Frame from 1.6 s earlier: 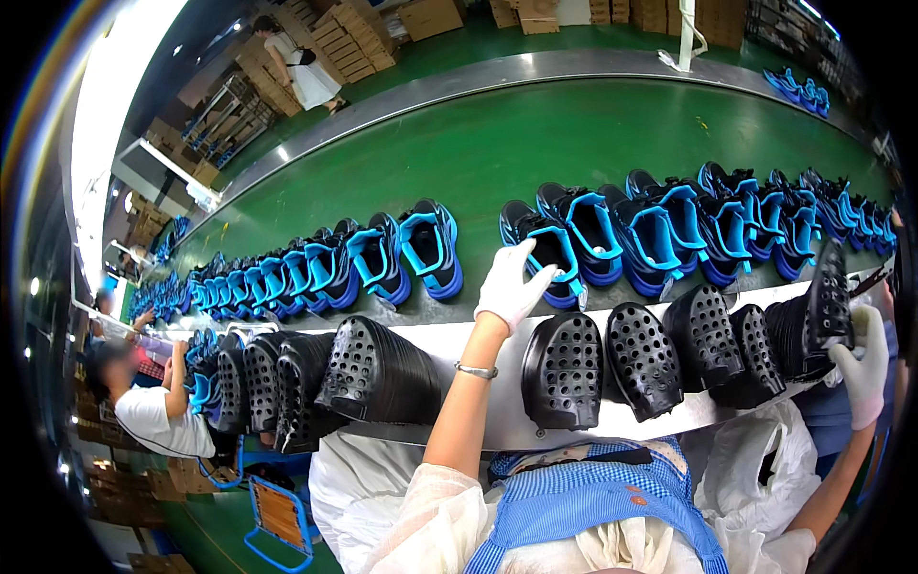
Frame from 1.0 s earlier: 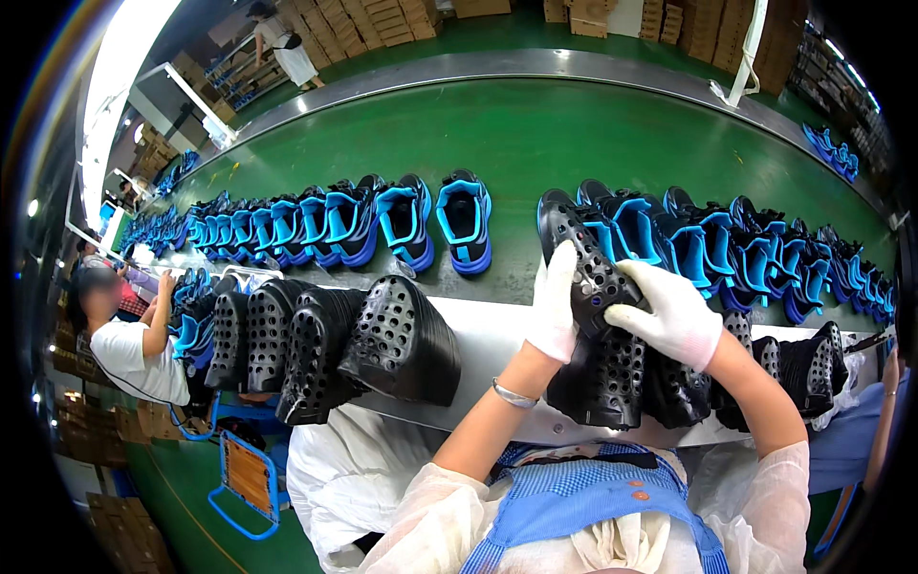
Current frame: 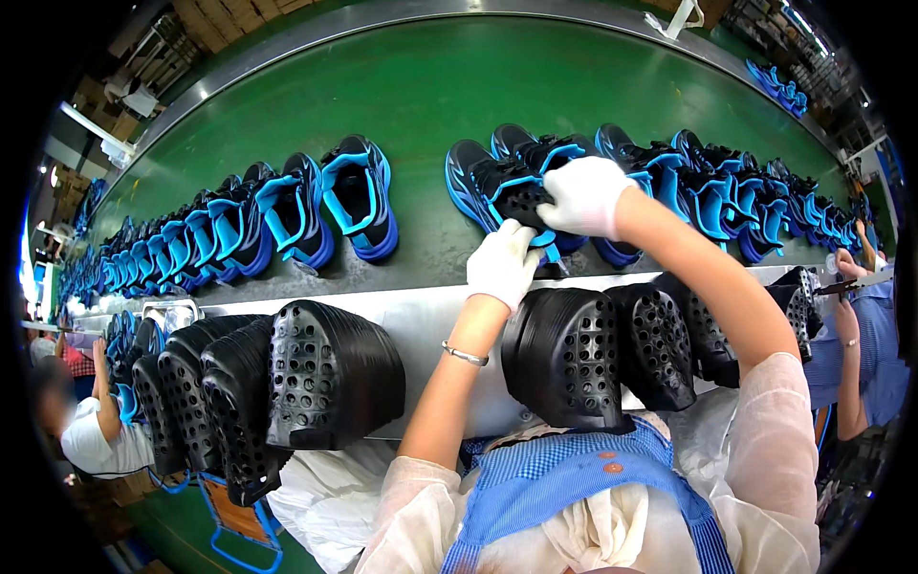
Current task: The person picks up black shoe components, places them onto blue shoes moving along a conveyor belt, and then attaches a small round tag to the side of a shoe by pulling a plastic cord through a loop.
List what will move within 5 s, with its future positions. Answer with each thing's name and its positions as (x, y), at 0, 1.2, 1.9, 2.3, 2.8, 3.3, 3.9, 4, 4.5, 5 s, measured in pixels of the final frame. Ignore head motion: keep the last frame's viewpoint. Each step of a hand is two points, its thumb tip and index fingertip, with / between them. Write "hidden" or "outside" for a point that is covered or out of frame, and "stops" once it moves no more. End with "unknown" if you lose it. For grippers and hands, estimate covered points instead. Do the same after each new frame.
black perforated shoe insert: hidden hidden (815, 306) (806, 294) (804, 298) (802, 305) (809, 282) (777, 276) (563, 274) (544, 224)
black and blue sneaker: (495, 197) (495, 205) (425, 175) (431, 173) (410, 185) stops
left hand: (539, 254)/(533, 238) (532, 248)/(521, 249) (462, 216)/(442, 173) (480, 229)/(463, 193) (508, 239)/(493, 207) (499, 243)/(487, 217) (509, 237)/(499, 213) (526, 237)/(518, 213) (549, 255)/(566, 221) (530, 221)/(529, 213)
right hand: (546, 212)/(568, 206) (564, 227)/(554, 204) (822, 339)/(827, 330) (800, 323)/(813, 311) (798, 326)/(812, 315) (796, 329)/(810, 320) (802, 322)/(822, 306) (778, 318)/(800, 294) (618, 313)/(624, 265) (583, 238)/(607, 226)

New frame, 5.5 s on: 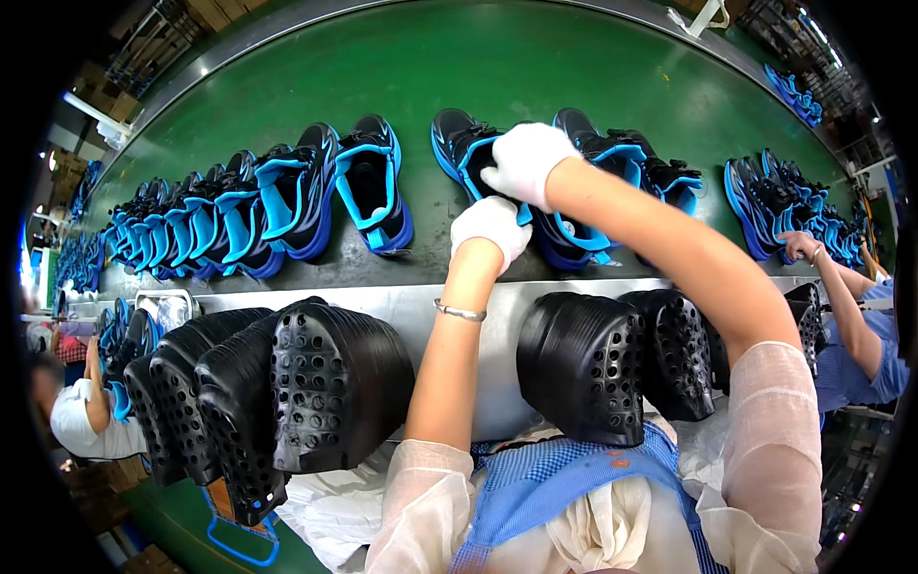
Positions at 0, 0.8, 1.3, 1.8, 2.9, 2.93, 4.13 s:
black and blue sneaker: (470, 161) (450, 158) (461, 163) (470, 163) (410, 168) stops
left hand: (529, 226)/(511, 219) (514, 223)/(488, 221) (518, 209)/(494, 221) (524, 190)/(499, 206) (578, 227)/(569, 194) (569, 227)/(559, 195) (552, 236)/(546, 218)
right hand: (497, 172)/(516, 169) (469, 178)/(465, 169) (510, 187)/(517, 184) (775, 332)/(773, 322) (813, 370)/(814, 364) (816, 369)/(818, 362) (811, 389)/(825, 372)

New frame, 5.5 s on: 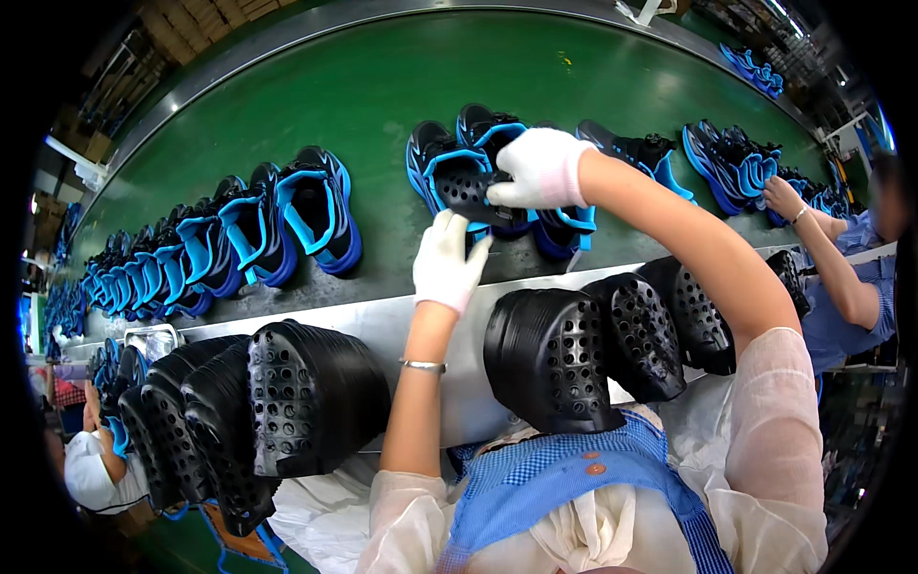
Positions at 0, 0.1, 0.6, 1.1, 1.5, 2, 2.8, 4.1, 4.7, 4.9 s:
black perforated shoe insert: (473, 194) (461, 178) hidden hidden hidden hidden hidden hidden hidden hidden
black perforated shoe insert: hidden hidden hidden hidden hidden hidden (803, 283) (800, 275) (636, 262) (581, 257)
black and blue sneaker: (448, 175) (444, 174) (431, 182) (437, 183) (431, 188) (401, 191) (372, 200) stops
black and blue sneaker: (492, 135) (492, 135) (492, 135) (492, 135) (492, 135) (492, 135) (491, 188) (477, 188) (515, 257) (515, 257)
left hand: (486, 235)/(473, 221) (492, 231)/(478, 221) (493, 237)/(473, 240) (493, 233)/(471, 243) (477, 202)/(463, 220) (437, 206)/(410, 194) (523, 234)/(499, 230) (526, 236)/(504, 237) (655, 272)/(629, 193) (586, 246)/(572, 214)
right hand: (496, 194)/(526, 183) (479, 187)/(501, 180) (442, 183)/(441, 183) (456, 190)/(459, 190) (671, 263)/(669, 255) (782, 345)/(777, 342) (805, 314)/(814, 298) (807, 300)/(812, 285) (703, 310)/(714, 272) (642, 298)/(643, 250)

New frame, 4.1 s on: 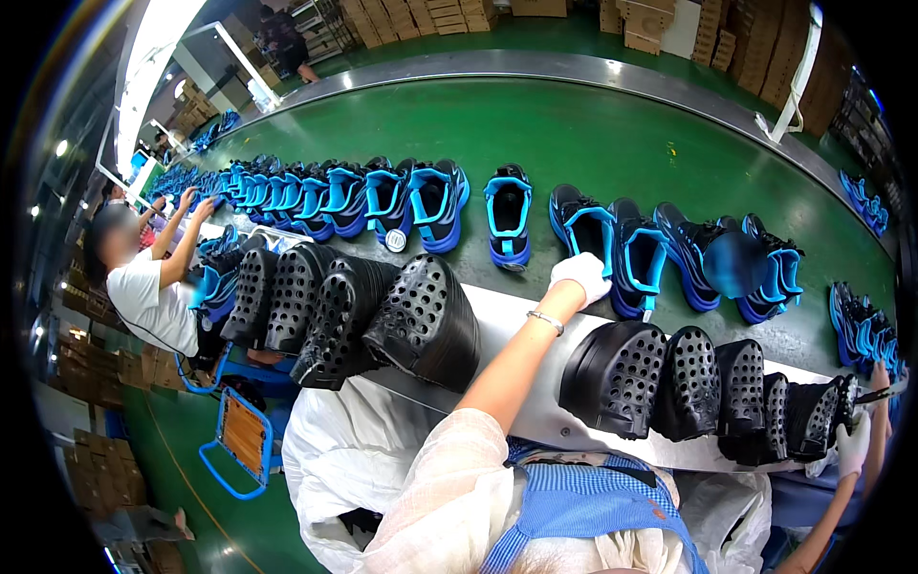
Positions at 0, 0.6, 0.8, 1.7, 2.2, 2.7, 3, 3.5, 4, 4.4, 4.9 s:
black perforated shoe insert: (846, 406) (668, 297) (631, 285) hidden hidden hidden hidden hidden hidden hidden hidden
black and blue sneaker: (584, 232) (573, 244) (573, 244) (569, 222) (569, 225) (572, 229) (570, 212) (561, 236) (585, 234) stops
black and blue sneaker: (635, 258) (635, 258) (635, 258) (635, 258) (635, 258) (635, 258) (635, 258) (635, 258) (601, 254) (631, 244) (625, 243)
left hand: (611, 284)/(594, 281) (675, 300)/(682, 251) (635, 276)/(638, 258) (601, 284)/(591, 275) (600, 286)/(584, 289) (598, 277)/(577, 276) (625, 244)/(618, 215) (618, 200)/(604, 202) (616, 285)/(607, 263) (661, 281)/(651, 263) (658, 290)/(657, 258)
right hand: (845, 434)/(854, 419) (715, 355)/(727, 318) (666, 327)/(677, 291) (589, 239)/(599, 241) (565, 222)/(568, 223) (628, 251)/(634, 253) (788, 361)/(786, 346) (807, 439)/(807, 427) (842, 448)/(845, 441) (828, 462)/(843, 446) (825, 473)/(842, 455)

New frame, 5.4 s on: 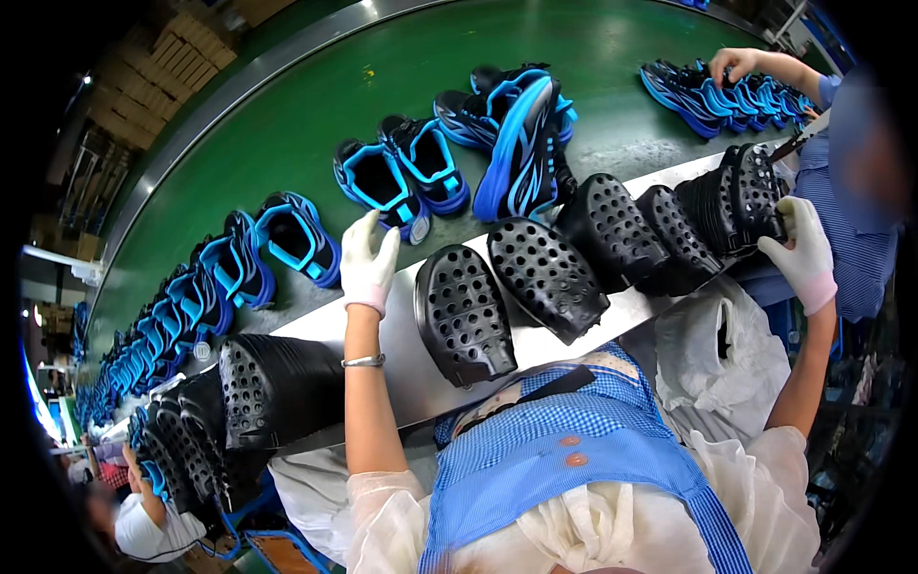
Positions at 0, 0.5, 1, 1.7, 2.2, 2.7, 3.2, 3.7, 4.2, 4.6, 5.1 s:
black perforated shoe insert: (759, 194) (700, 162) (691, 170) (703, 186) (739, 207) (723, 211) (717, 205) (714, 206) (704, 199) (671, 186) (536, 178)
black and blue sneaker: (379, 185) (379, 185) (379, 185) (342, 182) (562, 25) (611, 95) stops
black and blue sneaker: (522, 151) (522, 151) (522, 151) (522, 151) (522, 151) (522, 151) (478, 139) (462, 132) (319, 199) (406, 184) (401, 189)
left hand: (396, 231)/(377, 212) (378, 230)/(363, 213) (405, 213)/(400, 200) (352, 194)/(342, 199) (579, 22)/(559, 20) (513, 75)/(499, 58) (497, 198)/(501, 132) (454, 168)/(470, 119) (319, 197)/(300, 171) (398, 171)/(374, 152) (360, 160)/(365, 178)
right hand: (771, 241)/(782, 208) (737, 225)/(745, 166) (725, 236)/(731, 178) (733, 249)/(741, 199) (745, 274)/(764, 231) (737, 282)/(754, 236) (740, 274)/(753, 225) (740, 274)/(751, 226) (731, 271)/(740, 219) (706, 251)/(711, 195) (597, 224)/(581, 165)

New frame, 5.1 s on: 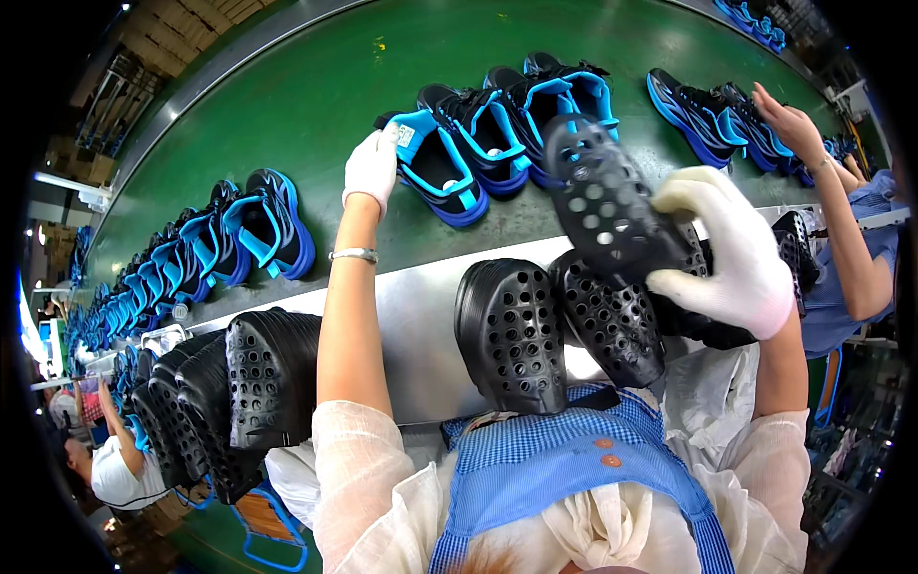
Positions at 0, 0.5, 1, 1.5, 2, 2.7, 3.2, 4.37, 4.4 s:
black perforated shoe insert: (610, 204) (476, 232) (414, 144) (512, 127) (443, 163) hidden hidden hidden hidden
black and blue sneaker: (433, 168) (389, 154) (389, 154) (427, 174) (430, 171) (423, 173) (422, 173) (439, 150) (439, 150)
left hand: (391, 127)/(393, 147) (379, 150)/(441, 139) (322, 80)/(345, 84) (407, 152)/(400, 140) (402, 125)/(396, 126) (405, 169)/(395, 153) (418, 172)/(389, 168) (548, 133)/(536, 108) (562, 135)/(550, 110)
right hand: (666, 277)/(667, 205) (534, 268)/(522, 206) (430, 169)/(479, 119) (534, 135)/(568, 119) (452, 160)/(485, 145) (433, 172)/(429, 170) (443, 158)/(435, 154) (760, 321)/(753, 315) (770, 321)/(762, 318)

